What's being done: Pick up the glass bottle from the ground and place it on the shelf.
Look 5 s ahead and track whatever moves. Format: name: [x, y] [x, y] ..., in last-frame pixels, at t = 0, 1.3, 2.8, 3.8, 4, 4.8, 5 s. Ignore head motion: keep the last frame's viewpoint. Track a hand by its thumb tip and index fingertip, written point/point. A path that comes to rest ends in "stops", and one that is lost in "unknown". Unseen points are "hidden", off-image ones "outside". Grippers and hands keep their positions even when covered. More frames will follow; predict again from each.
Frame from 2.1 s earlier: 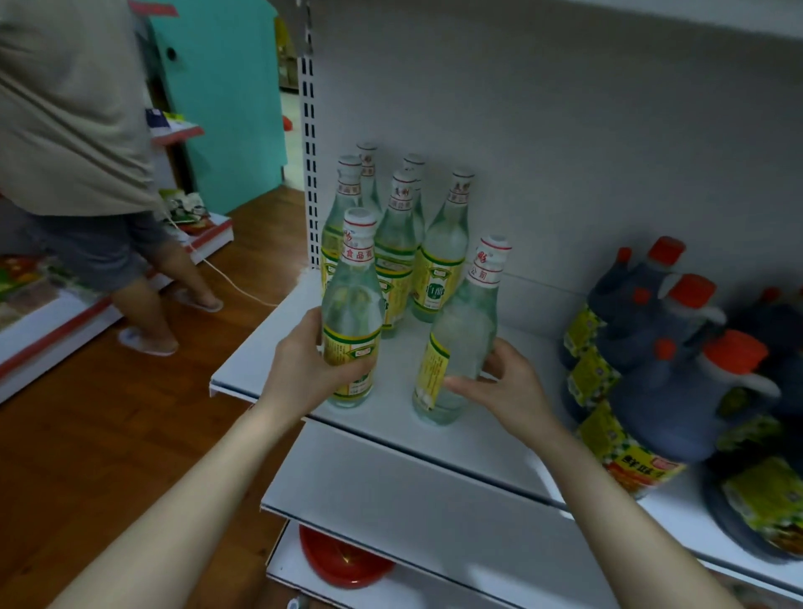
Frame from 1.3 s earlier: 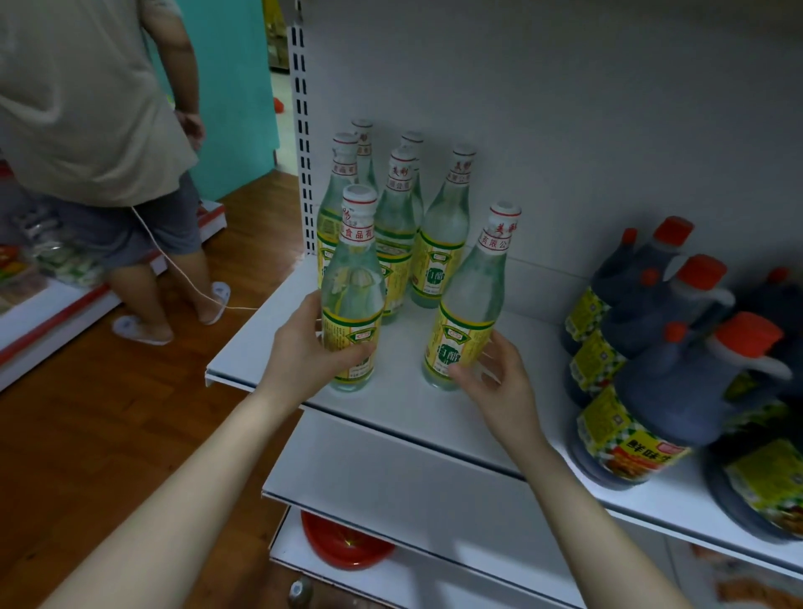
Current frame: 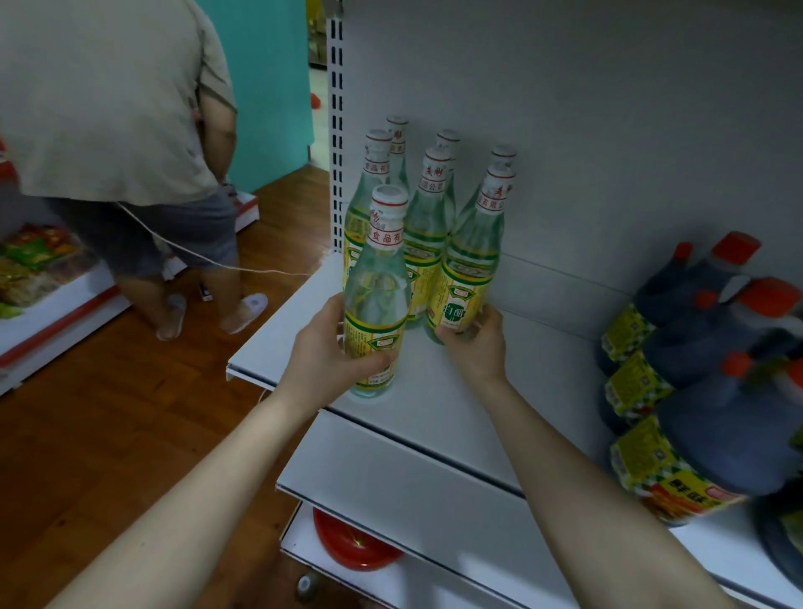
clear glass bottle with yellow label: [376, 301] [375, 301] [336, 265] [348, 257] [345, 257] [339, 254] [335, 254]
left hand: [393, 352]/[368, 294] [392, 351]/[367, 293] [355, 337]/[323, 289] [355, 328]/[325, 304] [349, 325]/[325, 300] [351, 319]/[326, 295] [348, 336]/[309, 303]
right hand: [436, 328]/[468, 307] [435, 328]/[459, 311] [431, 401]/[458, 370] [427, 399]/[458, 371] [426, 400]/[458, 369] [433, 401]/[458, 371] [437, 402]/[455, 370]

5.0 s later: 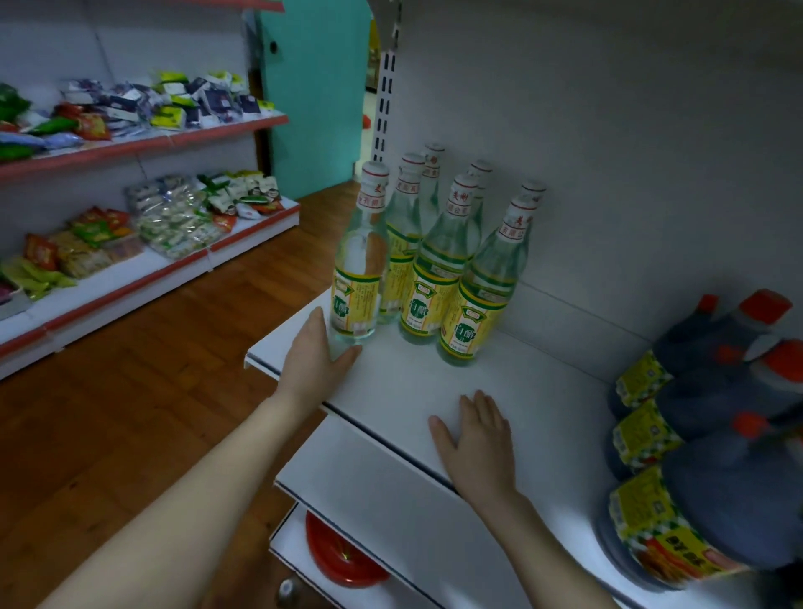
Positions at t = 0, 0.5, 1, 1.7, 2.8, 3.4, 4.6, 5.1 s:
clear glass bottle with yellow label: [290, 591] [290, 591] [290, 591] [290, 591] outside outside [424, 368] [448, 325]
left hand: [362, 342]/[330, 307] [270, 500]/[204, 453] outside outside outside outside [429, 474]/[392, 394] [378, 444]/[361, 393]
right hand: [438, 419]/[461, 392] [328, 493]/[343, 417] outside/[298, 547] outside/[306, 591] outside outside [406, 415]/[417, 368] [426, 354]/[453, 301]

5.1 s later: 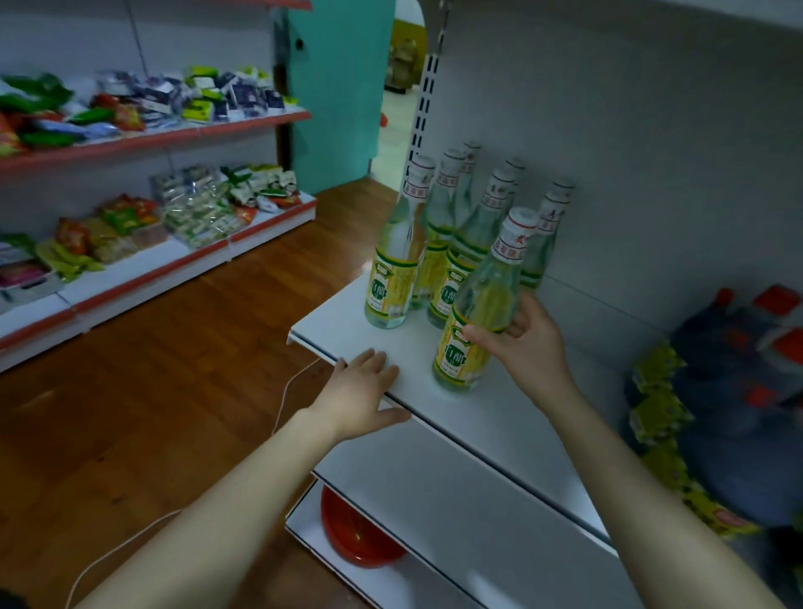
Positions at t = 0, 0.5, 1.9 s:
clear glass bottle with yellow label: [482, 308] [460, 291] [452, 278]
right hand: [463, 332]/[488, 285] [433, 329]/[466, 300] [415, 330]/[443, 306]

